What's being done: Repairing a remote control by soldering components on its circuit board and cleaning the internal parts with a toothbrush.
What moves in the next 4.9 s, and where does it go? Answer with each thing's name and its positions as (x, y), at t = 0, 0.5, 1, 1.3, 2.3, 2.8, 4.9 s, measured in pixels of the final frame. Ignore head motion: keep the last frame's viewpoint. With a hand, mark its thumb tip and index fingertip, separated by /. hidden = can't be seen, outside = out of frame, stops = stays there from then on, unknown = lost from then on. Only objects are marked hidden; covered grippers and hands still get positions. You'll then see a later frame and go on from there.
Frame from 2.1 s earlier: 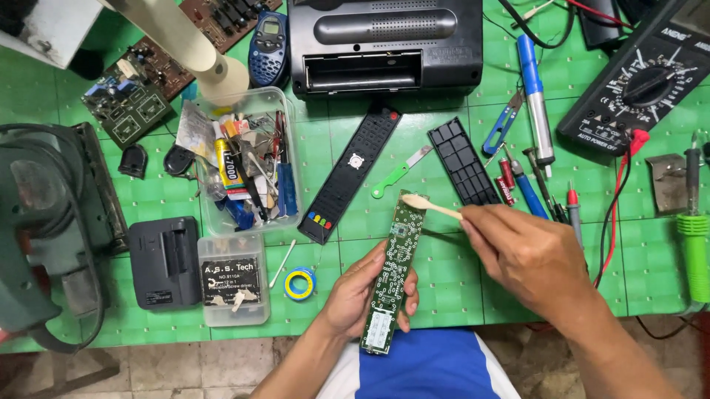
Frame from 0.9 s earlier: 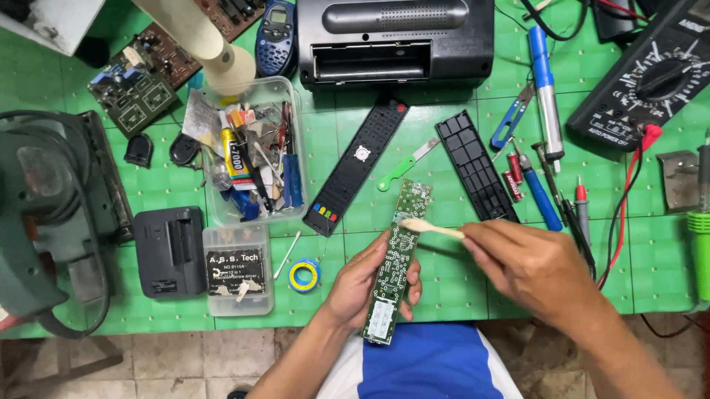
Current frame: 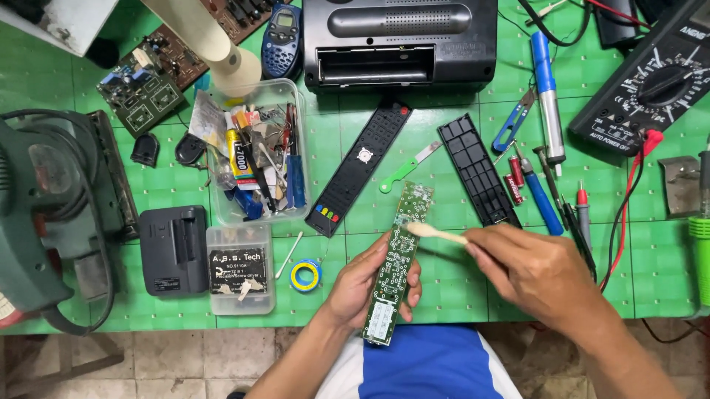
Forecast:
long green remote circuit board: (398, 264) (399, 262) (399, 264) (402, 244) (400, 219) (399, 229) (456, 326)
white and teal toothbrush: (469, 242) (453, 237) (468, 242) (458, 239) (445, 299) (448, 271) (499, 262)
left hand: (389, 246)/(412, 237) (389, 246)/(412, 234) (388, 245)/(410, 239) (389, 226)/(412, 222) (386, 198)/(414, 207) (385, 212)/(409, 207) (457, 337)/(481, 324)
right hand: (473, 243)/(468, 233) (454, 241)/(452, 232) (472, 242)/(469, 231) (461, 246)/(457, 234) (450, 301)/(441, 289) (453, 278)/(448, 268) (498, 262)/(491, 252)

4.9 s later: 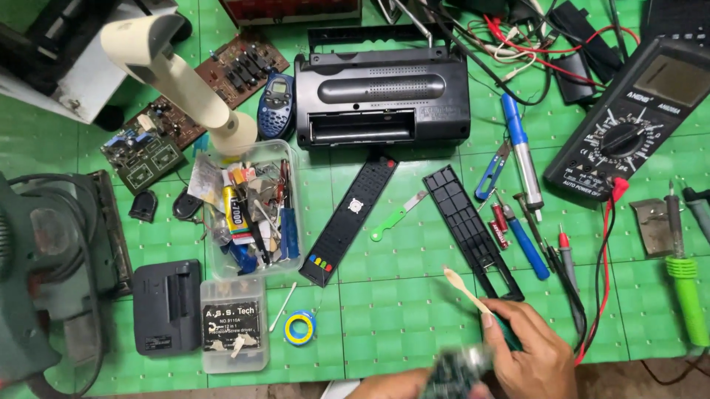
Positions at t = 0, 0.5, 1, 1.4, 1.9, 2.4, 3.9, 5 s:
long green remote circuit board: (453, 377) (438, 356) (419, 327) (403, 321) (425, 351) (457, 394) (385, 296) (448, 352)
white and teal toothbrush: (488, 313) (538, 313) (574, 294) (568, 300) (548, 314) (555, 305) (553, 276) (551, 277)
right hand: (488, 312)/(480, 302) (534, 308)/(538, 302) (569, 286)/(584, 284) (562, 297)/(580, 291) (538, 313)/(550, 305) (546, 298)/(562, 296) (562, 281)/(577, 280) (487, 330)/(485, 330)

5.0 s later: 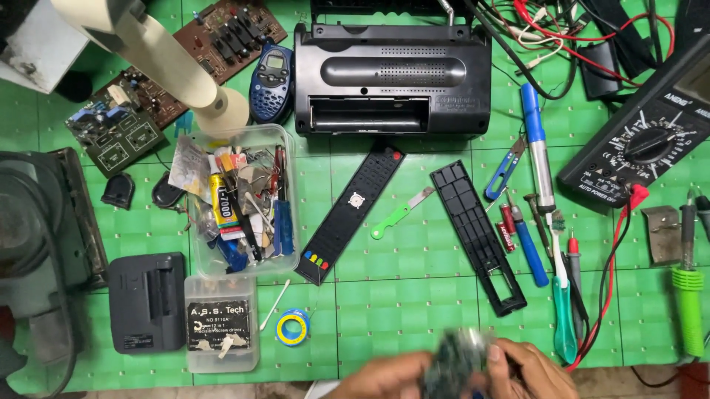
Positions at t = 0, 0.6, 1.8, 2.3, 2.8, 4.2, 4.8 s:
long green remote circuit board: (455, 366) (406, 297) (431, 296) (452, 289) (453, 290) (351, 242) (357, 240)
black remote front shell with button holes: (351, 213) (351, 213) (351, 213) (351, 205) (353, 209) (307, 239) (305, 274)
black rubber keypad with coloured buttons: (352, 209) (352, 209) (352, 209) (354, 200) (354, 206) (306, 237) (306, 272)
small green utility knife: (402, 213) (402, 213) (402, 213) (402, 213) (402, 213) (402, 213) (429, 231)
left hand: (415, 375)/(467, 356) (394, 277)/(407, 278) (413, 292)/(417, 261) (362, 236)/(341, 210) (359, 230)/(324, 192) (319, 261)/(251, 228) (331, 304)/(289, 257)
right hand: (493, 340)/(490, 338) (486, 328)/(496, 314) (447, 319)/(445, 327) (462, 315)/(460, 319) (463, 318)/(460, 318) (359, 270)/(376, 285) (415, 258)/(422, 249)

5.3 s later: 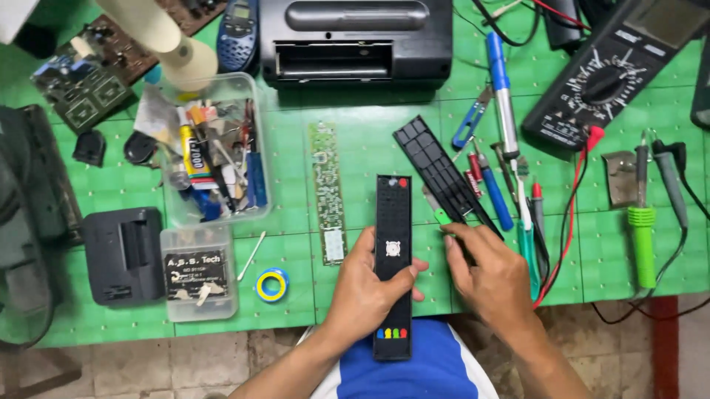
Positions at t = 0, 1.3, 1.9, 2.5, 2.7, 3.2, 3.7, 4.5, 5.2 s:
white and teal toothbrush: (527, 227) (527, 227) (527, 227) (527, 223) (526, 223) (554, 224) (421, 289) (435, 288) (454, 191)
black remote front shell with button holes: (393, 266) (389, 243) (374, 232) (380, 234) (379, 234) (371, 212) (369, 204) (373, 217) (389, 256)
black rubber keypad with coloured buttons: (393, 258) (390, 234) (376, 224) (381, 226) (382, 225) (372, 206) (368, 198) (373, 210) (389, 251)
left hand: (419, 264)/(402, 245) (373, 211)/(413, 233) (360, 201)/(397, 208) (369, 201)/(408, 182) (368, 200)/(408, 183) (351, 186)/(390, 191) (345, 180)/(384, 184) (351, 192)/(395, 205) (374, 229)/(404, 206)
right hand: (449, 239)/(446, 228) (549, 202)/(553, 198) (545, 228)/(559, 224) (528, 227)/(541, 230) (519, 224)/(539, 228) (558, 231)/(567, 228) (437, 312)/(417, 288) (444, 299)/(430, 277) (433, 193)/(425, 185)

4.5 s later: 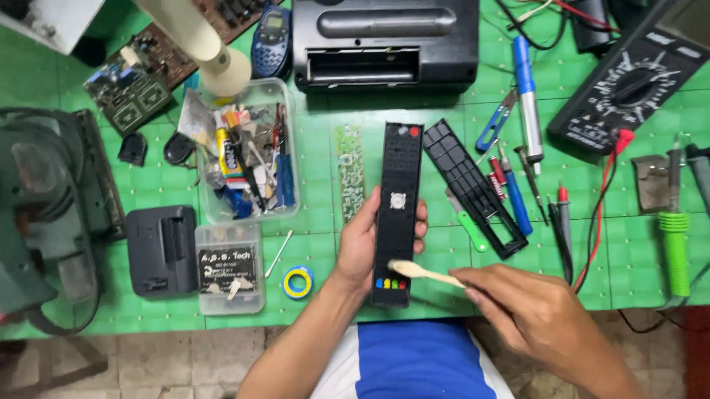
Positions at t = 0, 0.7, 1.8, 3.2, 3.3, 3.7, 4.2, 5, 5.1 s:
white and teal toothbrush: (461, 284) (483, 188) (474, 192) (481, 195) (479, 192) (476, 196) (482, 201) (479, 207) (482, 208)
black remote front shell with button holes: (397, 215) (415, 253) (416, 252) (412, 257) stops
black rubber keypad with coloured buttons: (397, 208) (415, 249) (416, 248) (415, 252) stops
left hand: (377, 189)/(420, 203) (400, 225)/(429, 204) (402, 218)/(431, 200) (407, 223)/(430, 204) stops
right hand: (471, 294)/(457, 273) (460, 190)/(451, 183) (457, 191)/(443, 181) (455, 199)/(452, 184) (457, 196)/(452, 183) (446, 205)/(450, 186) (444, 208)/(453, 185) (450, 210)/(456, 189) (452, 210)/(457, 194)

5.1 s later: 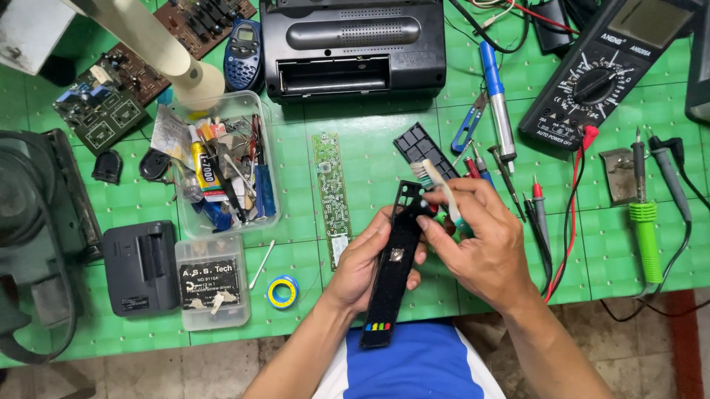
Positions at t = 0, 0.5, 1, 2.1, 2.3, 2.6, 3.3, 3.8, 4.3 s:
white and teal toothbrush: (453, 211) (461, 212) (496, 246) (613, 299) (536, 227) (452, 187) (431, 198) (434, 216) (468, 216)
black remote front shell with button holes: (393, 266) (393, 256) (392, 252) (368, 240) (357, 245) (347, 243) (340, 298) (355, 305) (378, 292)
black rubber keypad with coloured buttons: (396, 260) (393, 254) (401, 267) (513, 318) (470, 284) (415, 243) (413, 237) stops
left hand: (388, 228)/(409, 210) (383, 216)/(401, 201) (378, 210)/(399, 199) (341, 203)/(360, 189) (328, 209)/(348, 193) (319, 209)/(337, 189) (318, 239)/(325, 199) (344, 248)/(353, 206) (369, 238)/(378, 192)
right hand: (426, 214)/(430, 197) (434, 220)/(433, 209) (451, 262)/(457, 246) (553, 306)/(557, 278) (494, 265)/(492, 243) (428, 203)/(429, 183) (435, 207)/(424, 183) (447, 240)/(422, 215) (478, 224)/(464, 202)

